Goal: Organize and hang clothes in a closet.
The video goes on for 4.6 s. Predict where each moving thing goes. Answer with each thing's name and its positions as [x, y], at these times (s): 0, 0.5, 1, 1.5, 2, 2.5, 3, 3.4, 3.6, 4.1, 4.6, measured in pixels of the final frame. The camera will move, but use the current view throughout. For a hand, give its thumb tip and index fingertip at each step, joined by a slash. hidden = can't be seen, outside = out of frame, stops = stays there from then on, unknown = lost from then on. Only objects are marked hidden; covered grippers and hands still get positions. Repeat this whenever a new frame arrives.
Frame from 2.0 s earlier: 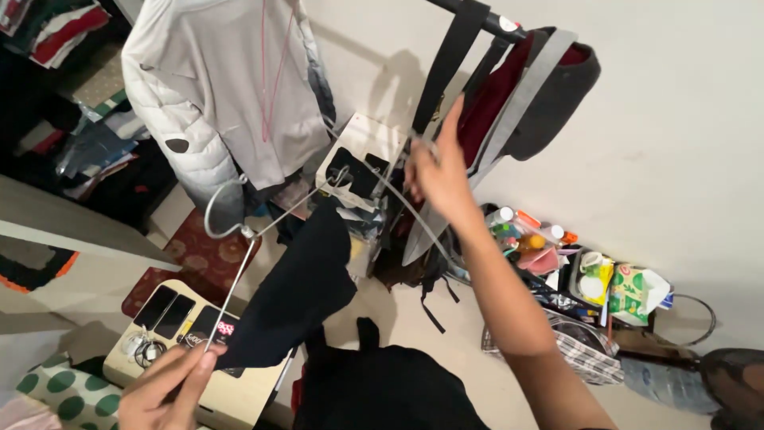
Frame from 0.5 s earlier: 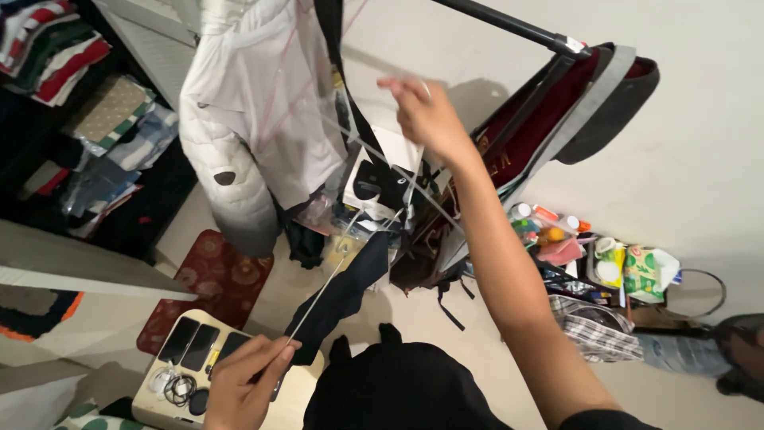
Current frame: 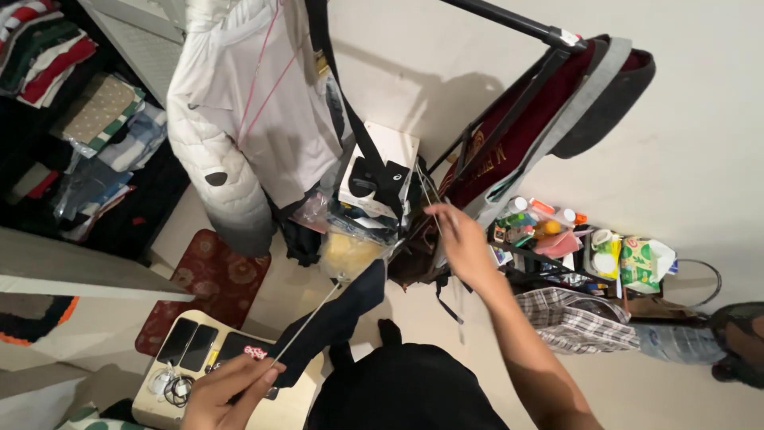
dark navy trousers on a wire hanger: [334, 317] [335, 293] [311, 300] [367, 264] [441, 186] [438, 175] [483, 165] [486, 162] [477, 169] [473, 158] [464, 178]
silver wire hanger: [424, 209] [399, 222] [376, 234] [436, 290] [485, 354] [493, 351] [491, 351] [488, 350] [489, 345] [494, 348] [504, 349]
left hand: [271, 373]/[277, 367] [278, 346]/[283, 336] [258, 371]/[264, 357] [317, 309]/[325, 305] [409, 186]/[415, 185] [414, 160]/[421, 157] [482, 146]/[482, 140] [485, 153]/[485, 152] [486, 166]/[486, 165] [486, 186]/[489, 173] [437, 191]/[441, 158]
right hand: [441, 218]/[429, 209] [374, 178]/[382, 178] [326, 196]/[333, 202] [409, 248]/[404, 233] [471, 314]/[464, 301] [484, 312]/[473, 303] [479, 308]/[469, 300] [482, 311]/[471, 303] [483, 308]/[472, 300] [475, 302]/[467, 300] [483, 300]/[475, 299]

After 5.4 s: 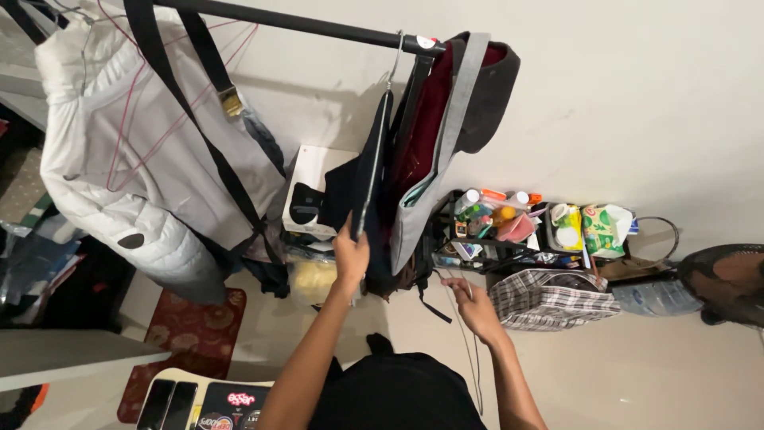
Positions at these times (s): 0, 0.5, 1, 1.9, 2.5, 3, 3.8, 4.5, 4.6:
dark navy trousers on a wire hanger: [364, 185] [358, 200] [365, 189] [368, 187] [395, 184] [396, 182] [370, 184] [404, 272] [404, 272]
silver wire hanger: [468, 334] [474, 337] [464, 334] [468, 334] [473, 348] [468, 339] [461, 332] outside outside
left hand: [363, 232]/[354, 207] [336, 231]/[337, 226] [360, 242]/[346, 224] [335, 213]/[339, 200] [384, 200]/[389, 191] [378, 182]/[391, 190] [374, 275]/[344, 260] outside outside
right hand: [455, 286]/[444, 281] [445, 292]/[438, 293] [439, 295]/[431, 296] [451, 307]/[442, 307] [482, 348]/[471, 350] [474, 349]/[465, 346] [454, 330]/[460, 344] outside outside

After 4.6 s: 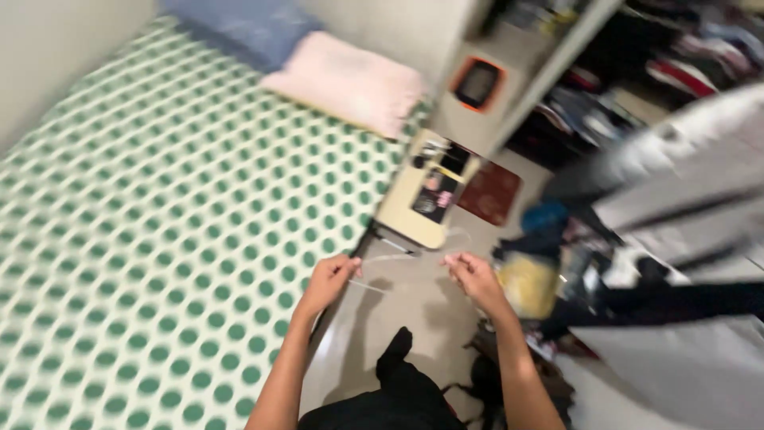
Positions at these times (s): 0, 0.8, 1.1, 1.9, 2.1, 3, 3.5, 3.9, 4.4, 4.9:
silver wire hanger: [400, 263] outside outside outside outside outside outside outside outside outside
left hand: [357, 261]/[358, 277] outside outside outside outside outside outside outside outside outside
right hand: [451, 264]/[446, 267] outside outside outside outside outside outside outside outside outside

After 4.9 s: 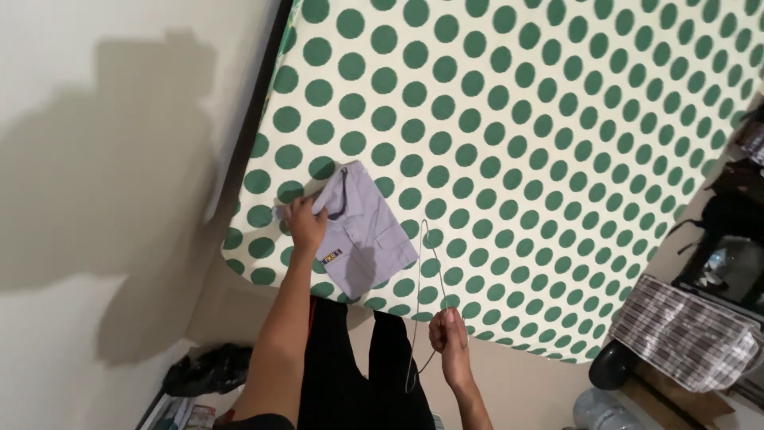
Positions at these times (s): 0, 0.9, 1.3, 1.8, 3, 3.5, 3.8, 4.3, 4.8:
silver wire hanger: [427, 305] outside outside outside outside outside outside outside outside
lavender collared shirt: [356, 233] outside outside outside outside outside outside outside outside
left hand: [325, 208]/[314, 201] outside outside outside outside outside outside outside outside
right hand: [451, 310]/[443, 329] outside outside outside outside outside outside outside outside

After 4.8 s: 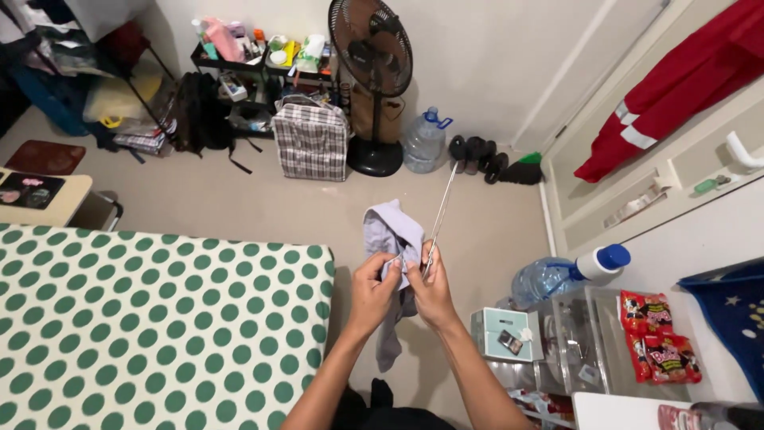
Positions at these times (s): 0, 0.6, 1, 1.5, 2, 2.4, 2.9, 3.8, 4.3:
silver wire hanger: [437, 227] [438, 155] [402, 123] [392, 126] outside outside outside outside outside
lavender collared shirt: [394, 263] [386, 198] [362, 165] [334, 125] [307, 57] outside outside outside outside
left hand: [397, 264]/[399, 266] [380, 179]/[358, 192] [343, 150]/[313, 135] [329, 95]/[334, 88] [296, 20]/[299, 31] outside outside outside outside
right hand: [409, 263]/[421, 260] [432, 172]/[442, 165] [391, 147]/[400, 142] [387, 132]/[397, 136] outside/[392, 13] outside outside outside outside

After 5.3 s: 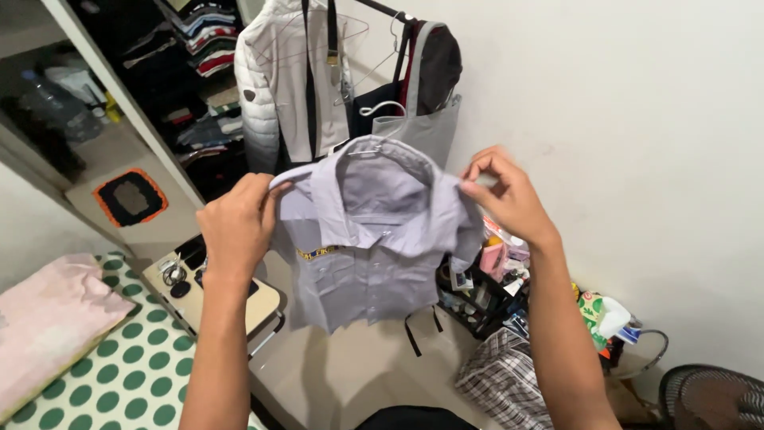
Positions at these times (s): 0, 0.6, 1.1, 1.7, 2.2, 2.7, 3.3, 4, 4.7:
silver wire hanger: [372, 173] [365, 159] [385, 144] [439, 137] [449, 150] [422, 179] [376, 224] [292, 129] [202, 79]
lavender collared shirt: [370, 245] [364, 238] [383, 231] [411, 220] [402, 222] [393, 246] [384, 284] [300, 206] [227, 141]
left hand: [287, 185]/[269, 192] [259, 158]/[255, 158] [280, 148]/[276, 147] [341, 144]/[336, 141] [319, 202]/[310, 191] [304, 198]/[289, 190] [399, 277]/[381, 252] [256, 189]/[258, 173] [152, 139]/[153, 121]
right hand: [469, 180]/[476, 172] [463, 185]/[462, 198] [503, 210]/[500, 193] [451, 145]/[464, 106] [487, 137]/[472, 121] [444, 170]/[442, 158] [381, 225]/[377, 197] [318, 137]/[312, 104] [285, 77]/[281, 71]

